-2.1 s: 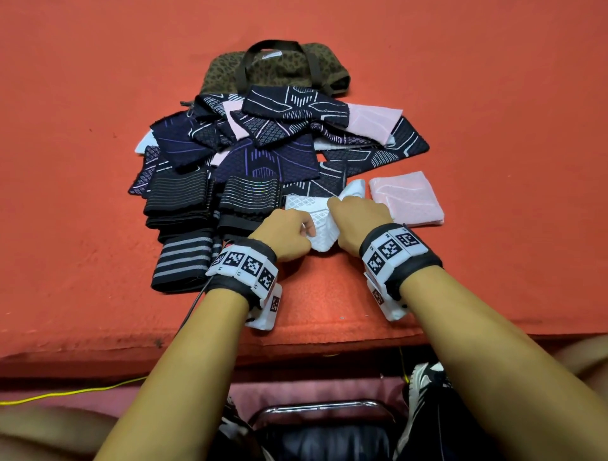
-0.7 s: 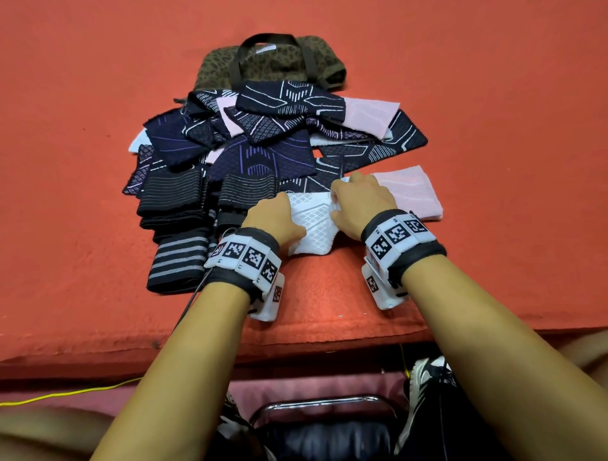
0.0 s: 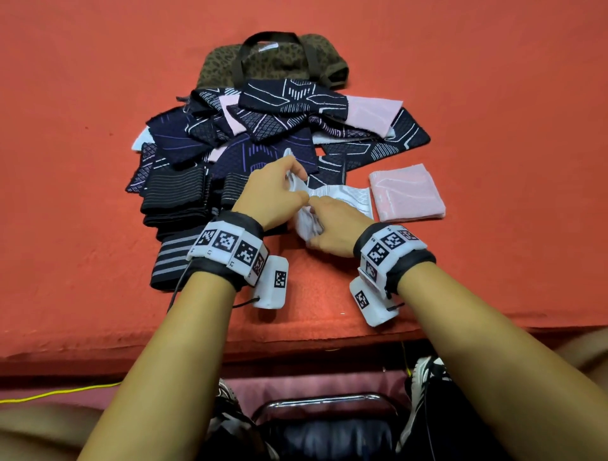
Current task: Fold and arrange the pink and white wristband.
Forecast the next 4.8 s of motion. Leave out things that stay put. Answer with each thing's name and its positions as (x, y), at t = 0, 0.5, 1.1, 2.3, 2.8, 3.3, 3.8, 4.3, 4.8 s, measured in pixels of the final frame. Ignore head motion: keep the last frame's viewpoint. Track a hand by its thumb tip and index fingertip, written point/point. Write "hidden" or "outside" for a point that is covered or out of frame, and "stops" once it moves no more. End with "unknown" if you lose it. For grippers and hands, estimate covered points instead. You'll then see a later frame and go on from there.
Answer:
white patterned wristband: (321, 198) (334, 211) (336, 208) (346, 215) (347, 208) (351, 194) (405, 170) (425, 174) (414, 181)
left hand: (298, 194)/(304, 181) (322, 194)/(313, 168) (317, 211)/(315, 189) (326, 232)/(324, 194) (315, 224)/(318, 183) (301, 212)/(320, 175) (359, 192)/(359, 153) (379, 197)/(390, 180) (380, 206)/(387, 192)
right hand: (307, 239)/(306, 214) (306, 223)/(311, 212) (339, 224)/(355, 218) (366, 218)/(361, 203) (367, 212)/(372, 196) (359, 203)/(362, 198) (430, 176)/(427, 153) (446, 183)/(438, 167) (432, 197)/(436, 175)

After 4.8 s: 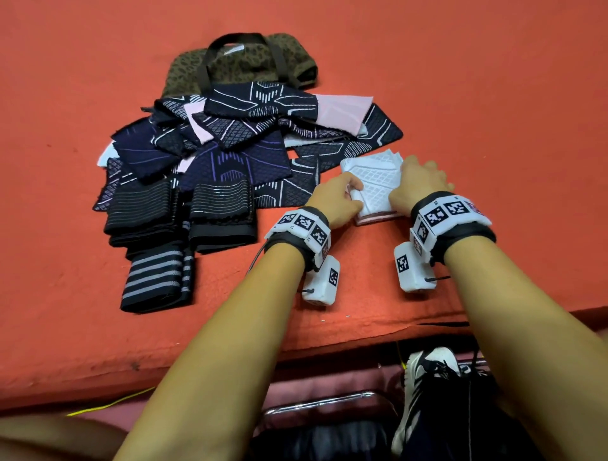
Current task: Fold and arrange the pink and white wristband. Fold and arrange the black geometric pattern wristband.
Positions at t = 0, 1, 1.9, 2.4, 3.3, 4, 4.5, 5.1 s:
black wristband with white geometric lines: (290, 186) (279, 180) (270, 217) (282, 219) (291, 222) (278, 220) (291, 217) (265, 229)
left hand: (355, 205)/(361, 191) (282, 212)/(287, 186) (271, 222)/(289, 199) (286, 215)/(288, 208) (287, 207)/(282, 189) (277, 211)/(278, 192) (260, 224)/(270, 203) (262, 191)/(247, 168)
right hand: (405, 193)/(409, 171) (309, 194)/(310, 181) (323, 233)/(330, 236) (319, 223)/(321, 196) (342, 193)/(335, 181) (306, 226)/(312, 213) (262, 248)/(279, 218) (297, 219)/(313, 221)

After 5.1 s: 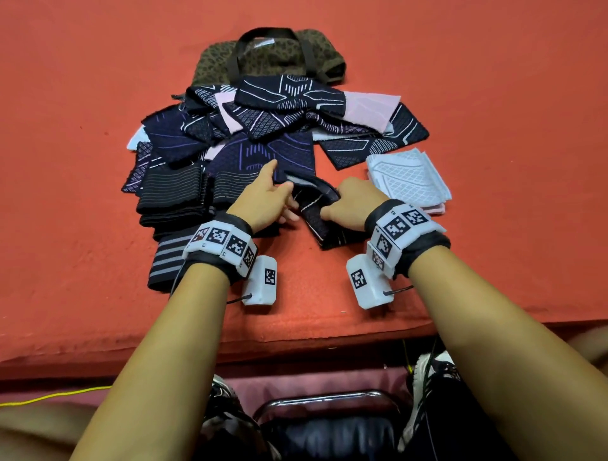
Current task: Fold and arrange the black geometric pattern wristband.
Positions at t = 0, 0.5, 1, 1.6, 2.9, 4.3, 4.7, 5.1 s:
black wristband with white geometric lines: (318, 209) (341, 206) (347, 208) (346, 210) (404, 172) (413, 165) stops
left hand: (289, 182)/(274, 159) (326, 210)/(326, 184) (332, 219)/(326, 189) (333, 219)/(323, 179) (392, 178)/(380, 159) (274, 148)/(274, 137) (266, 149)/(262, 136) (264, 148)/(259, 134)
right hand: (323, 211)/(339, 214) (368, 202)/(373, 200) (379, 199)/(386, 192) (375, 215)/(380, 209) (439, 174)/(445, 158) (311, 163)/(312, 153) (306, 148)/(305, 141) (303, 147)/(304, 138)

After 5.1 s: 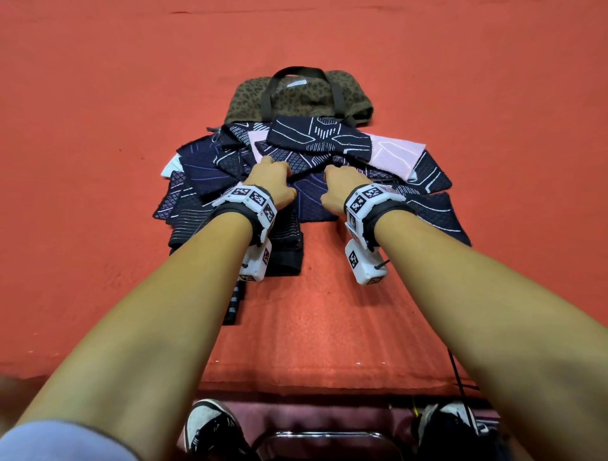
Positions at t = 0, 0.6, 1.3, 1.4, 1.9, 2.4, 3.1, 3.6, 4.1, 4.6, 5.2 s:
black wristband with white geometric lines: (320, 135) (320, 135) (321, 142) (323, 145) (339, 171) (346, 182) (353, 189) (355, 190) (360, 200) (344, 233) (329, 279)
black wristband with pink geometric lines: (300, 160) (298, 161) (322, 180) (326, 192) (345, 228) (353, 244) (362, 251) (367, 256) (367, 243) stops
left hand: (291, 190)/(287, 175) (289, 191)/(295, 168) (303, 193)/(319, 192) (311, 199)/(326, 197) (324, 228)/(335, 220) (326, 251)/(337, 221) (341, 234)/(338, 231) (328, 229)/(331, 214) (335, 244)/(347, 232) (331, 263)/(343, 263) (323, 263)/(329, 231)
right hand: (329, 192)/(331, 183) (326, 201)/(327, 189) (330, 212)/(327, 183) (331, 214)/(326, 192) (359, 235)/(343, 224) (367, 243)/(353, 235) (362, 256)/(360, 247) (362, 257)/(358, 247) (360, 255)/(364, 227) (358, 249)/(354, 242) (340, 301)/(347, 296)

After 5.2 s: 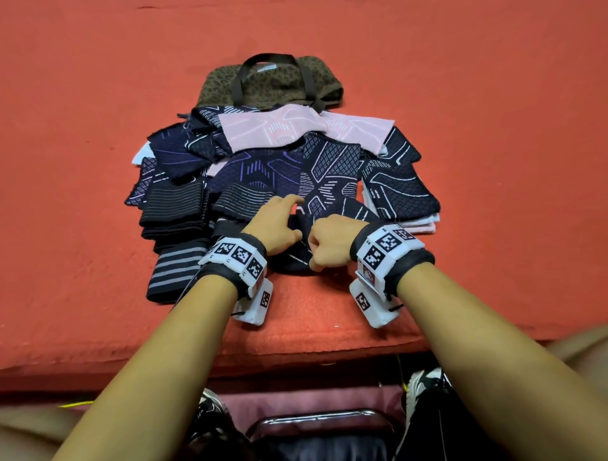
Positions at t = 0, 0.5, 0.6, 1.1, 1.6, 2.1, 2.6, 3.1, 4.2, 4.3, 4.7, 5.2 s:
black wristband with white geometric lines: (304, 247) (311, 255) (310, 256) (312, 261) (308, 266) (312, 264) (326, 265) (332, 255) (338, 249) (339, 248) (333, 243) (333, 243)
left hand: (299, 234)/(304, 204) (297, 232)/(303, 224) (297, 233)/(303, 226) (298, 234)/(297, 229) (294, 239)/(270, 241) (299, 217)/(300, 219) (298, 208)/(300, 216) (301, 239)/(315, 232) (323, 232)/(304, 243) (324, 231)/(300, 242) (319, 224)/(307, 220) (324, 232)/(316, 211)
right hand: (316, 266)/(322, 261) (323, 241)/(303, 224) (324, 240)/(312, 225) (320, 227)/(325, 218) (318, 246)/(318, 241) (307, 228)/(313, 234) (294, 230)/(309, 250) (335, 232)/(344, 232) (355, 216)/(364, 202) (356, 217)/(365, 196) (351, 221)/(360, 219) (361, 226)/(365, 214)

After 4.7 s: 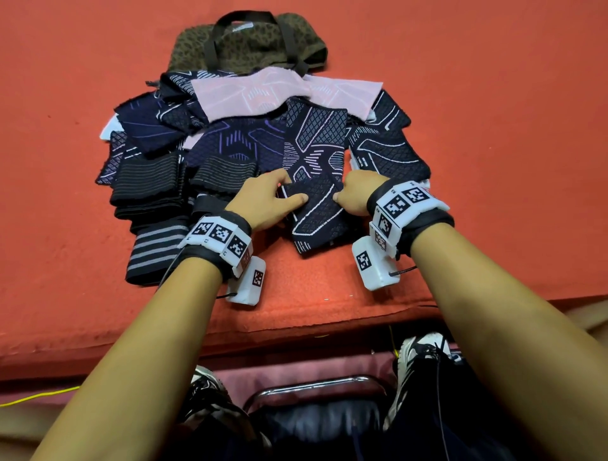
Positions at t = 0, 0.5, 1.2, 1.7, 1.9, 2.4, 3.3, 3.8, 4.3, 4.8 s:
black wristband with white geometric lines: (320, 216) (321, 217) (315, 220) (307, 168) (320, 144) (337, 137) (385, 139) (379, 149) (392, 153) (392, 153)
left hand: (305, 197)/(293, 194) (310, 205)/(302, 184) (311, 218)/(296, 189) (297, 172)/(285, 140) (303, 151)/(290, 118) (320, 140)/(298, 120) (374, 154)/(359, 140) (376, 162)/(372, 151) (301, 170)/(299, 160) (289, 193)/(292, 181)
right hand: (338, 193)/(348, 190) (349, 197)/(353, 185) (322, 211)/(327, 202) (327, 180)/(330, 162) (339, 154)/(345, 140) (368, 146)/(369, 135) (421, 146)/(418, 123) (379, 156)/(380, 156) (323, 180)/(319, 175) (314, 205)/(311, 193)

